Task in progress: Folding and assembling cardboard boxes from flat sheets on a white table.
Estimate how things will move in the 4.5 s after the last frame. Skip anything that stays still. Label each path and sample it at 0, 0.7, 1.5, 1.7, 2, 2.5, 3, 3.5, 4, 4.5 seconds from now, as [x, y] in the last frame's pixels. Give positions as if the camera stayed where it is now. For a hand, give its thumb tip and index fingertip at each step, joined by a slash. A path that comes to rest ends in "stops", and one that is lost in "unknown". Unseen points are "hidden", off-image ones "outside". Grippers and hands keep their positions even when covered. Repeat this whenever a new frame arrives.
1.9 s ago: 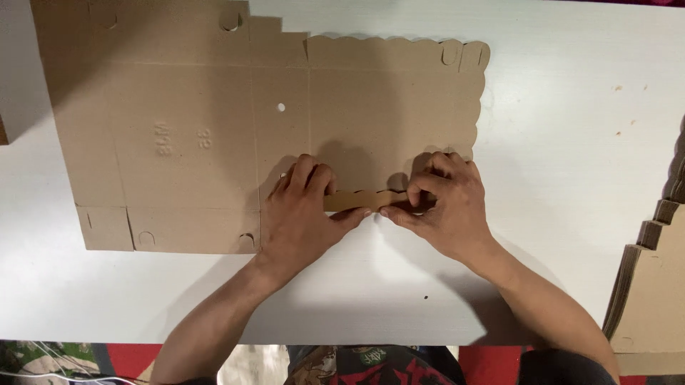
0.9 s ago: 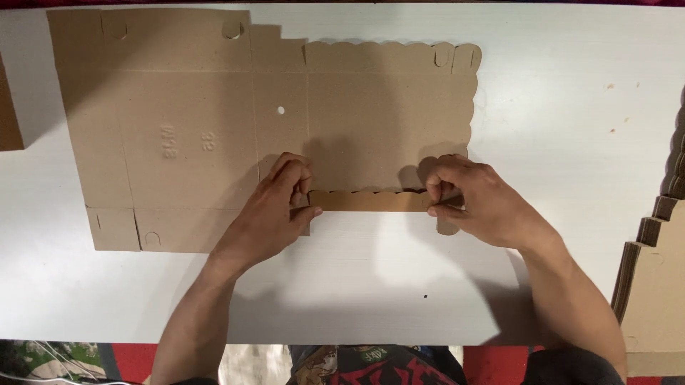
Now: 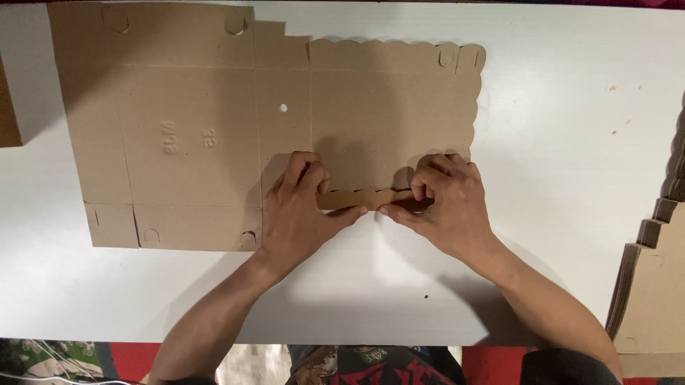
left hand: [360, 209]/[323, 197] [332, 209]/[308, 203] [314, 207]/[290, 201] [335, 203]/[308, 198] [365, 208]/[324, 196] [306, 208]/[289, 191] [361, 208]/[317, 191] [316, 207]/[304, 198] [342, 205]/[317, 193] [326, 204]/[305, 188]
right hand: [385, 204]/[420, 203] [411, 208]/[429, 199] [432, 216]/[433, 204] [410, 205]/[422, 200] [378, 206]/[411, 201] [430, 209]/[421, 203] [384, 205]/[417, 201] [425, 208]/[427, 202] [399, 202]/[424, 196] [431, 202]/[434, 181]

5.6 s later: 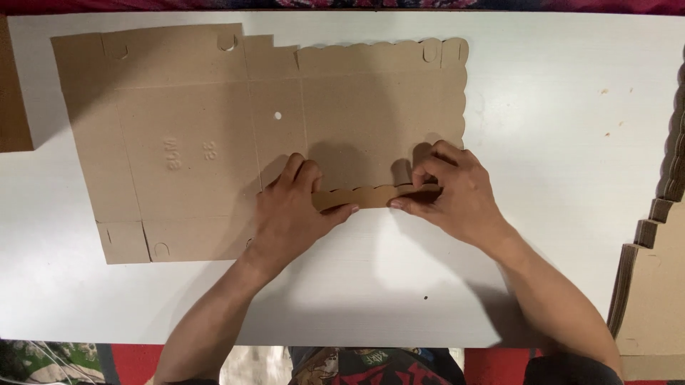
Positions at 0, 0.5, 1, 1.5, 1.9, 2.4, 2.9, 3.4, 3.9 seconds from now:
left hand: [353, 207]/[314, 192] [311, 212]/[298, 197] [356, 204]/[317, 189] [347, 205]/[315, 183] [314, 210]/[299, 193] [369, 210]/[328, 192] [321, 210]/[304, 196] [307, 208]/[309, 189] [325, 229]/[321, 229]
right hand: [396, 200]/[419, 187] [437, 208]/[431, 189] [386, 203]/[416, 183] [408, 205]/[427, 188] [434, 209]/[431, 188] [385, 206]/[414, 186] [426, 207]/[425, 186] [432, 204]/[422, 185] [415, 226]/[418, 222]

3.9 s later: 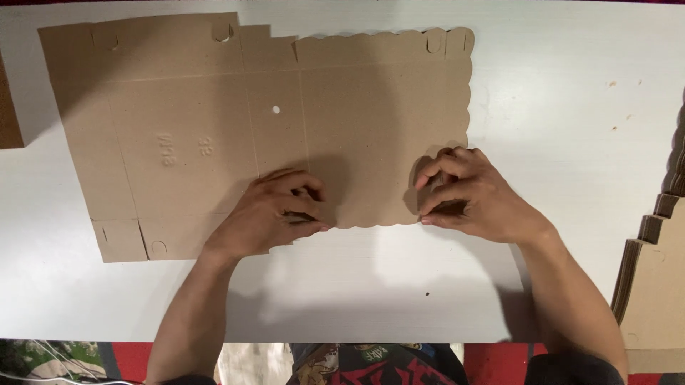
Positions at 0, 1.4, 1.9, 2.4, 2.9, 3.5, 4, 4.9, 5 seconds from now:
flat brown die-cut cardboard box sheet: [271, 142] [247, 143] stops
left hand: [326, 224]/[321, 224] [415, 222]/[418, 191] [418, 193]/[417, 190] [416, 198]/[414, 196] [412, 200]/[413, 195] [413, 201]/[413, 192] stops
right hand: [416, 220]/[420, 217] [419, 219]/[424, 201] [423, 182]/[425, 182] [437, 196]/[430, 190] [427, 197]/[428, 185] stops

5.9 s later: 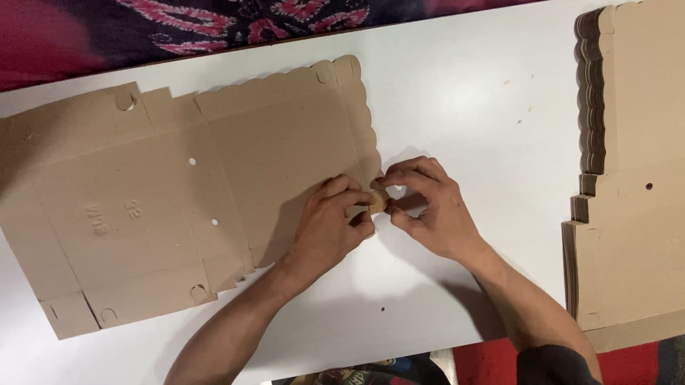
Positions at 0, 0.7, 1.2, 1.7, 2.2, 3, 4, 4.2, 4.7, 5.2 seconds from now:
flat brown die-cut cardboard box sheet: [196, 195] [197, 191] [197, 201] [199, 200] [198, 206] [194, 328] [294, 373] [306, 362] [298, 324] [280, 281]
left hand: [367, 214]/[371, 203] [372, 211]/[372, 201] [366, 207]/[366, 192] [377, 226]/[369, 234] [367, 209]/[366, 200] [373, 367]/[374, 338] outside outside [196, 324]/[146, 304] [158, 266]/[129, 250]
right hand: [389, 207]/[382, 186] [382, 207]/[379, 189] [384, 204]/[377, 188] [397, 221]/[389, 224] [385, 212]/[380, 203] [348, 278]/[335, 251] outside outside/[404, 382] [385, 263]/[401, 247] [400, 224]/[409, 216]

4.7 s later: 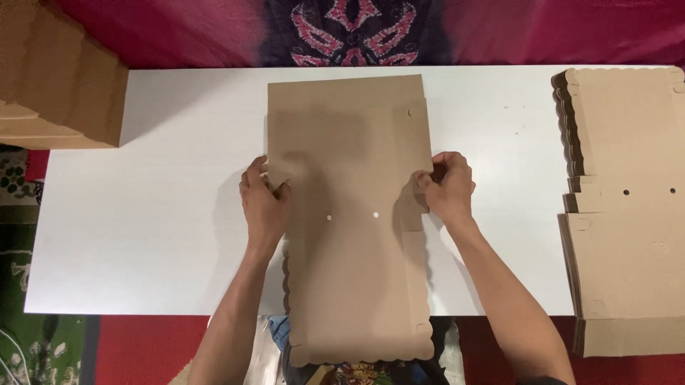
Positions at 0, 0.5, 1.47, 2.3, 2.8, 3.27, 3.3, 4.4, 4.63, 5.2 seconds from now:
flat brown die-cut cardboard box sheet: [352, 210] [356, 152] [362, 83] [362, 92] stops
left hand: [286, 188]/[263, 162] [286, 129]/[274, 116] [332, 215]/[328, 186] [326, 188]/[320, 185] [347, 189]/[339, 178] [357, 188]/[336, 176] [355, 188]/[334, 177] [344, 192]/[326, 183] [359, 192]/[342, 180] [336, 195]/[317, 187]
right hand: [420, 177]/[432, 165] [436, 124]/[442, 119] [396, 204]/[400, 178] [403, 187]/[408, 177] [394, 186]/[395, 182] [374, 188]/[398, 173] [376, 189]/[399, 171] [380, 186]/[401, 175] [367, 191]/[387, 179] [400, 186]/[419, 174]

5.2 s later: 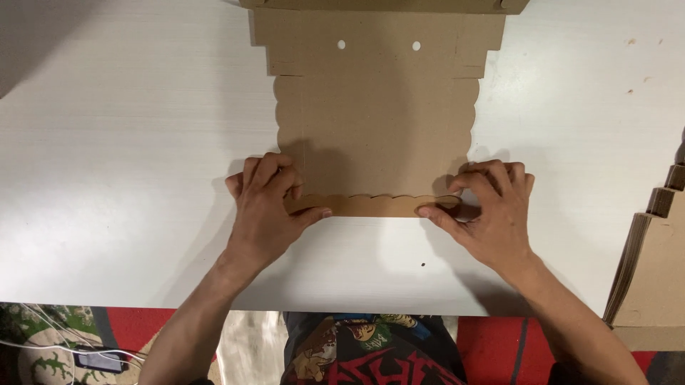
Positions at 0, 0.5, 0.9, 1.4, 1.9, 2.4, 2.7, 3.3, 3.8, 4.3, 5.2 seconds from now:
left hand: [326, 211]/[296, 205] [306, 212]/[276, 206] [344, 215]/[313, 200] [343, 216]/[310, 202] [301, 215]/[270, 208] [293, 210]/[285, 208] [294, 208]/[291, 202] [298, 207]/[286, 201] [345, 210]/[325, 191] [299, 211]/[276, 198] [309, 213]/[287, 190]
right hand: [420, 210]/[453, 195] [433, 212]/[463, 193] [390, 212]/[426, 195] [403, 216]/[439, 199] [441, 222]/[461, 194] [431, 215]/[457, 190] [425, 212]/[447, 196] [400, 210]/[424, 199] [354, 211]/[381, 202] [416, 214]/[432, 211] [406, 209]/[421, 207]

